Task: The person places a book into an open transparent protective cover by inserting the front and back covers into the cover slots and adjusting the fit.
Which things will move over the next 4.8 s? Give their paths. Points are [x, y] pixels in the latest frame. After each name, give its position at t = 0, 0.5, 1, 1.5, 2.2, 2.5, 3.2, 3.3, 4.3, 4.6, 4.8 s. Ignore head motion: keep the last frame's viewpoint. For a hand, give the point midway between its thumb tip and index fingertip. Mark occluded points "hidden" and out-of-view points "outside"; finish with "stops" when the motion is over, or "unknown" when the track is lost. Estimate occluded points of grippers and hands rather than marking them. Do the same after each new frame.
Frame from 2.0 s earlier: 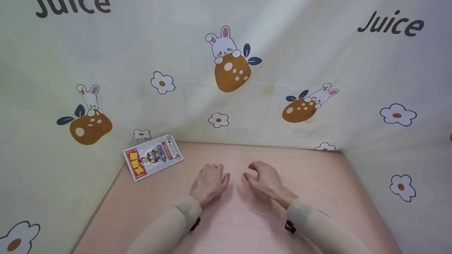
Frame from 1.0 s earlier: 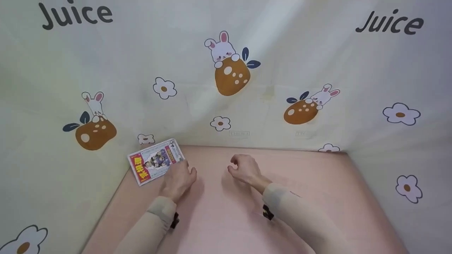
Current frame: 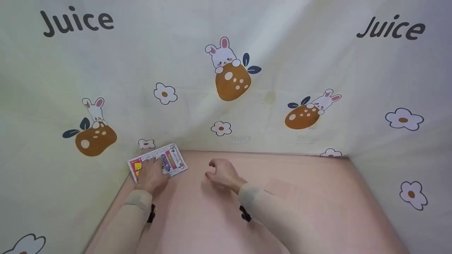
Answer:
illustrated paperback book: [157, 165] [158, 164] [159, 166] [159, 166] [158, 169] [159, 169] [170, 170] [171, 170] [186, 167] stops
left hand: [163, 169] [163, 171] [163, 178] [163, 177] [161, 176] [162, 179] [170, 180] [170, 179] [185, 177] [164, 167] [158, 168]
right hand: [205, 171] [201, 167] [197, 168] [199, 168] [195, 171] [197, 171] [203, 169] [202, 169] [202, 169] [204, 169] [206, 169]

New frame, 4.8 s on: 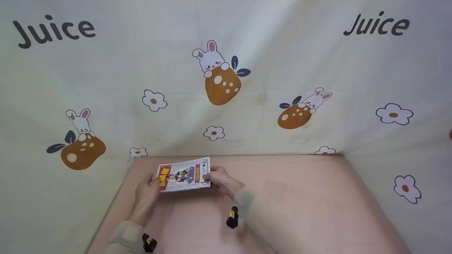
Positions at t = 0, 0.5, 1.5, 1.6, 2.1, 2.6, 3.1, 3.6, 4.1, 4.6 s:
illustrated paperback book: [184, 175] [185, 174] [194, 174] [196, 175] [206, 178] [221, 185] [238, 181] [256, 180] [264, 178] [271, 182]
left hand: [151, 177] [154, 179] [178, 171] [180, 171] [192, 171] [209, 174] [223, 176] [237, 178] [244, 174] [251, 174]
right hand: [200, 175] [202, 175] [212, 175] [214, 173] [223, 173] [232, 178] [249, 177] [267, 177] [277, 180] [285, 183]

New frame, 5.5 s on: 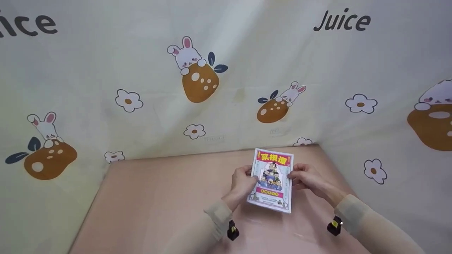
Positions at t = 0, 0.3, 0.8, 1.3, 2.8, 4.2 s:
illustrated paperback book: [271, 179] [281, 183] [291, 196] [297, 208] stops
left hand: [254, 175] [261, 180] [273, 192] [277, 204] [290, 210] [283, 209]
right hand: [286, 177] [293, 178] [300, 189] [309, 200] [307, 197] [287, 189]

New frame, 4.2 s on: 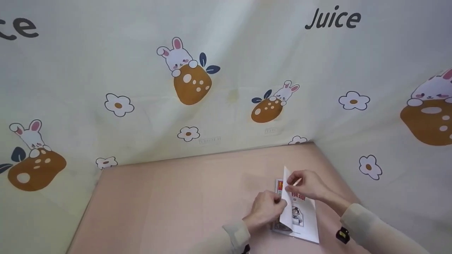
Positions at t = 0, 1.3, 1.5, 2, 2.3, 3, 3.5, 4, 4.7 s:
illustrated paperback book: [295, 210] [291, 209] [291, 209] [288, 208] [287, 207] stops
left hand: [280, 209] [252, 197] [251, 196] [249, 195] [250, 196] [250, 200] [253, 203] [250, 202] [252, 205]
right hand: [284, 188] [266, 187] [265, 190] stops

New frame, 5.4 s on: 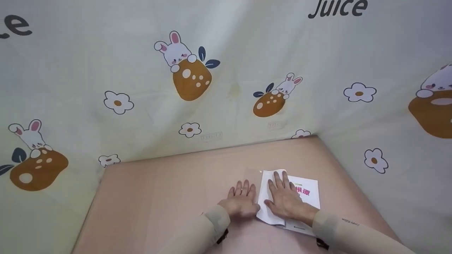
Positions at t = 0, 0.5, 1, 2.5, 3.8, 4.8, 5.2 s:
left hand: [253, 197] [254, 200] [257, 194] [255, 217] [253, 202] [275, 200] [291, 216]
right hand: [265, 193] [263, 192] [261, 196] [264, 197] [261, 193] [280, 185] [291, 181]

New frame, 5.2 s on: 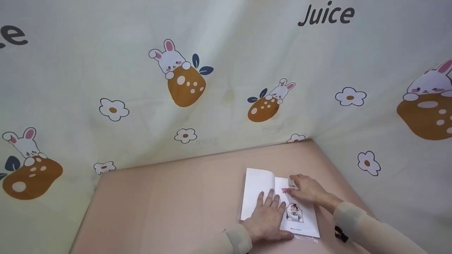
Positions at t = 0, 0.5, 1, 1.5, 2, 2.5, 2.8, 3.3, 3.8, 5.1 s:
illustrated paperback book: [279, 202] [279, 205] [279, 205] [278, 202] [277, 200] [272, 198] [270, 198] [269, 197] [266, 196] [268, 199]
left hand: [287, 220] [286, 221] [287, 221] [289, 207] [289, 198] [273, 188] [273, 187] [272, 187] [266, 183] [239, 191]
right hand: [286, 185] [295, 187] [293, 181] [293, 173] [282, 166] [300, 166] [289, 182] [281, 185] [274, 180] [285, 189]

